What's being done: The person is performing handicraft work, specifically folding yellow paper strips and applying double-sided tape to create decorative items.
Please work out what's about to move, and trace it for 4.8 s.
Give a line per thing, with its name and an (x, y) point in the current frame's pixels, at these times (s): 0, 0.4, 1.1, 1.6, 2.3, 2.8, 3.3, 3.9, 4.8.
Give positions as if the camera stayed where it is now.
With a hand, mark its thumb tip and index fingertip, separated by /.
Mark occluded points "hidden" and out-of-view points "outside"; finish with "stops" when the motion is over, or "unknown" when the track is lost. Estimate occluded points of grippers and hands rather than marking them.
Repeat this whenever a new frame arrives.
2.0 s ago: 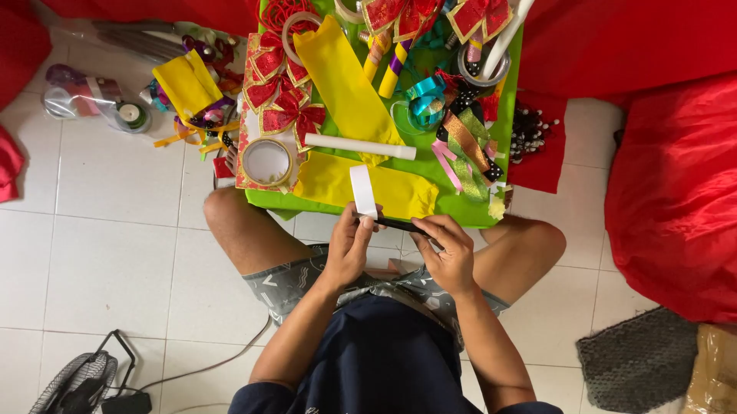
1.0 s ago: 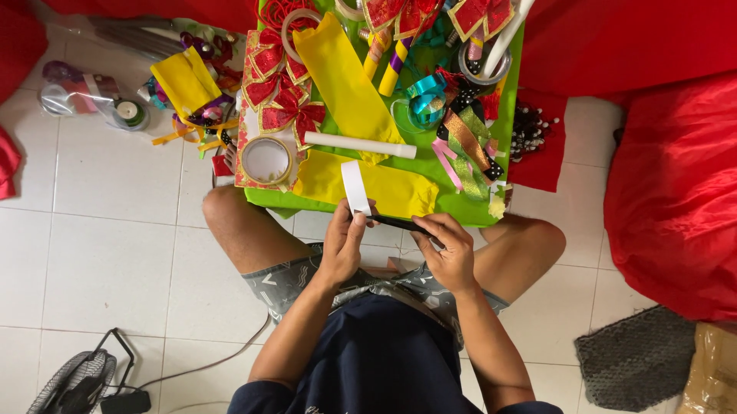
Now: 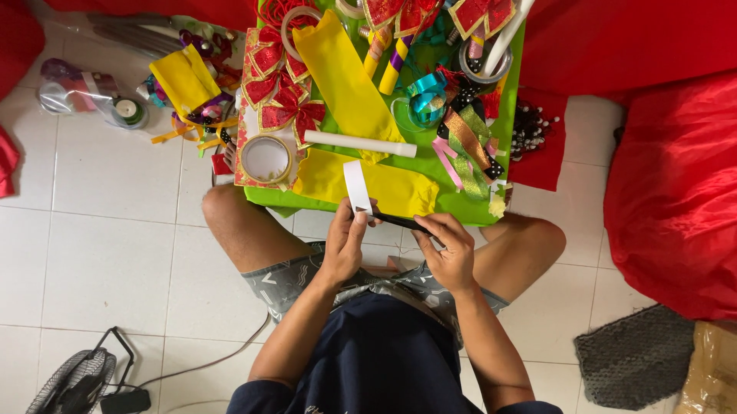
white double-sided tape roll: (357, 189) (361, 192) (251, 150) (257, 154) stops
black utility knife: (401, 222) (422, 204) (441, 165) (444, 172) stops
yellow strip: (373, 185) (373, 185) (373, 185) (356, 181) (379, 193) stops
left hand: (361, 213)/(376, 203) (365, 215)/(378, 206) (303, 174)/(272, 156) (308, 174)/(275, 156) (352, 213)/(354, 198) (385, 225)/(389, 212) (371, 198)/(378, 188) (368, 194)/(374, 182) (369, 195)/(373, 177)
right hand: (414, 229)/(414, 214) (431, 218)/(434, 204) (447, 180)/(452, 174) (387, 216)/(383, 201) (402, 229)/(400, 221) (395, 222)/(389, 227) (403, 198)/(403, 192) (389, 178)/(387, 181) (388, 176)/(387, 178)

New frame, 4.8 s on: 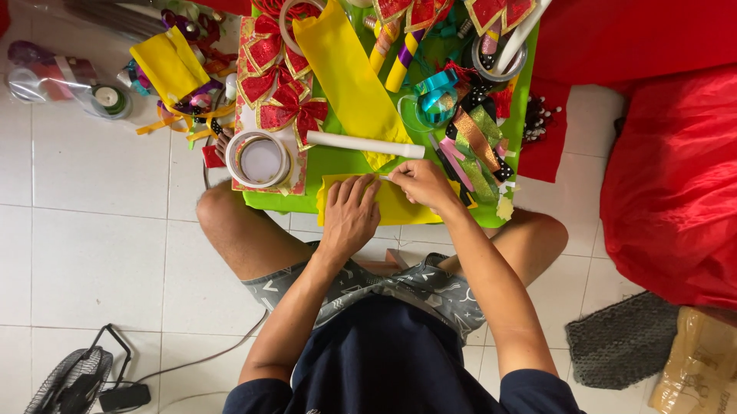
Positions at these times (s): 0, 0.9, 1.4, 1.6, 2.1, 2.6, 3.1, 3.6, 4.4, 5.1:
yellow strip: (389, 200) (390, 201) (390, 202) (390, 202) (390, 201) (387, 199) (385, 199) (387, 201) (387, 203) (433, 219)
left hand: (374, 200)/(379, 182) (373, 203)/(382, 177) (371, 205)/(383, 178) (371, 205)/(383, 178) (370, 206)/(382, 179) (372, 204)/(380, 178) (370, 204)/(381, 177) (370, 206)/(381, 178) (370, 198)/(373, 176) (400, 234)/(402, 227)
right hand: (394, 179)/(392, 181) (393, 178)/(393, 178) (393, 178)/(392, 178) (392, 177)/(392, 177) (394, 177)/(395, 176) (388, 199)/(385, 184) (391, 206)/(385, 175) (395, 206)/(387, 174) (403, 183)/(403, 180) (418, 232)/(418, 224)

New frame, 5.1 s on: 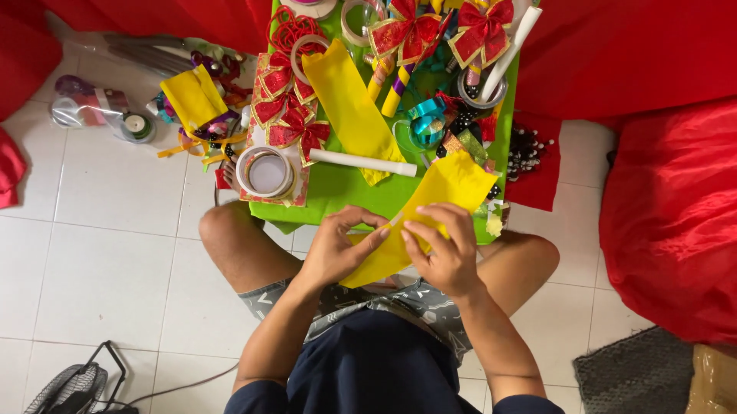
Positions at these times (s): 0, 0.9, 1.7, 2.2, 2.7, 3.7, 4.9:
yellow strip: (418, 219) (407, 239) (401, 240) (401, 238) (400, 237) (402, 233) (384, 247)
left hand: (388, 233)/(390, 227) (404, 257)/(406, 256) (404, 258)/(406, 261) (402, 256)/(406, 265) (402, 257)/(405, 265) (400, 254)/(401, 264) (364, 250)/(368, 245)
right hand: (405, 232)/(404, 224) (413, 258)/(410, 253) (415, 259)/(411, 256) (415, 259)/(409, 256) (413, 260)/(409, 258) (412, 259)/(408, 255) (501, 223)/(500, 222)

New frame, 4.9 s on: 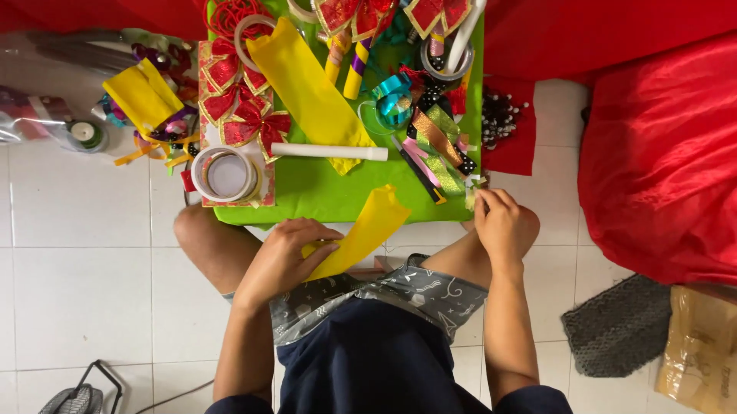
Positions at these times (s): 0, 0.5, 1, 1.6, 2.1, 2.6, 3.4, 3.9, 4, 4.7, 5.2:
yellow strip: (358, 240) (367, 221) (357, 196) (351, 197) (352, 196) (355, 197) (353, 204) stops
short white tube: (329, 152) (329, 152) (329, 152) (329, 152) (329, 152) (328, 149) (345, 195) (352, 192) (353, 192) (353, 184) (342, 185)
left hand: (337, 246)/(341, 240) (352, 207)/(356, 202) (339, 203)/(345, 195) (337, 203)/(318, 168) (337, 202)/(312, 166) (338, 202)/(337, 185) (338, 206)/(330, 174) (322, 209)/(322, 172) (325, 208)/(325, 177) (322, 195)/(323, 182) (317, 198)/(321, 174)
right hand: (479, 197)/(478, 197) (414, 207)/(414, 206) (368, 213)/(375, 199) (372, 208)/(391, 172) (376, 192)/(389, 166) (364, 155)/(349, 143) (390, 198)/(376, 191) (409, 180)/(395, 176) (411, 172)/(393, 166) (380, 173)/(374, 169) (371, 197)/(366, 171)

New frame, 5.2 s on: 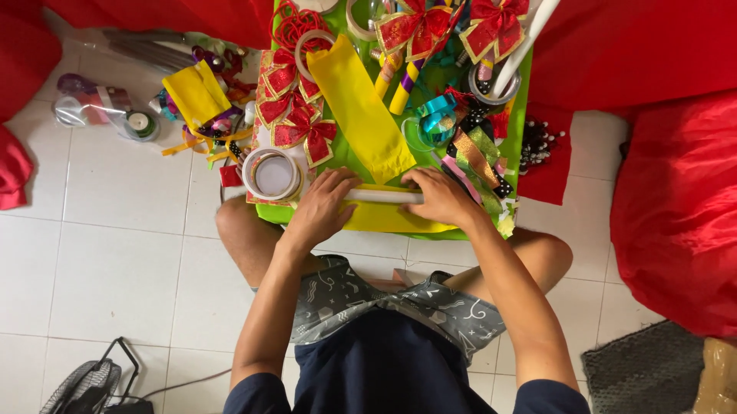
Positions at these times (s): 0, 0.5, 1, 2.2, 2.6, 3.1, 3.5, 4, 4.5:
left hand: (354, 206)/(361, 184) (352, 204)/(357, 182) (369, 207)/(370, 191) (367, 205)/(373, 182) (365, 206)/(372, 185) (369, 209)/(378, 192) (368, 208)/(379, 194) (370, 205)/(387, 194) (371, 200)/(387, 195)
right hand: (404, 210)/(403, 185) (408, 209)/(408, 193) (405, 209)/(406, 193) (411, 210)/(407, 183) (416, 209)/(408, 185) (414, 211)/(409, 196) (415, 211)/(410, 196) (415, 213)/(407, 196) (404, 208)/(397, 200)

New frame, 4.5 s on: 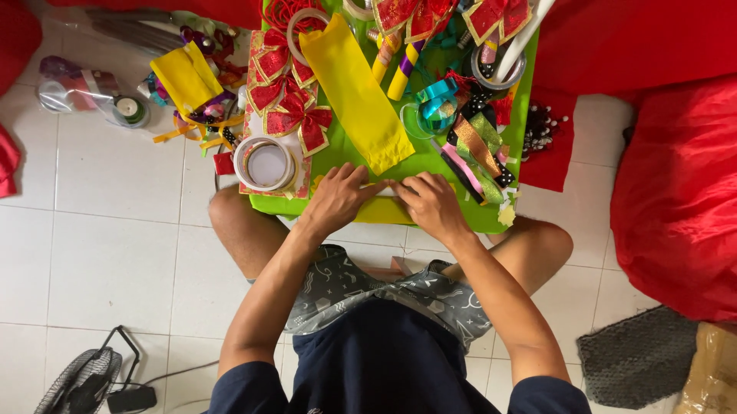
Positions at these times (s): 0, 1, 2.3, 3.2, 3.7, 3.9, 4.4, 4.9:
left hand: (368, 190)/(385, 184) (341, 195)/(346, 185) (340, 190)/(345, 192) (341, 189)/(342, 197) (344, 190)/(343, 193) (348, 192)/(345, 191) (355, 196)/(353, 191) (369, 195)/(378, 191)
right hand: (403, 197)/(396, 189) (431, 202)/(431, 186) stops

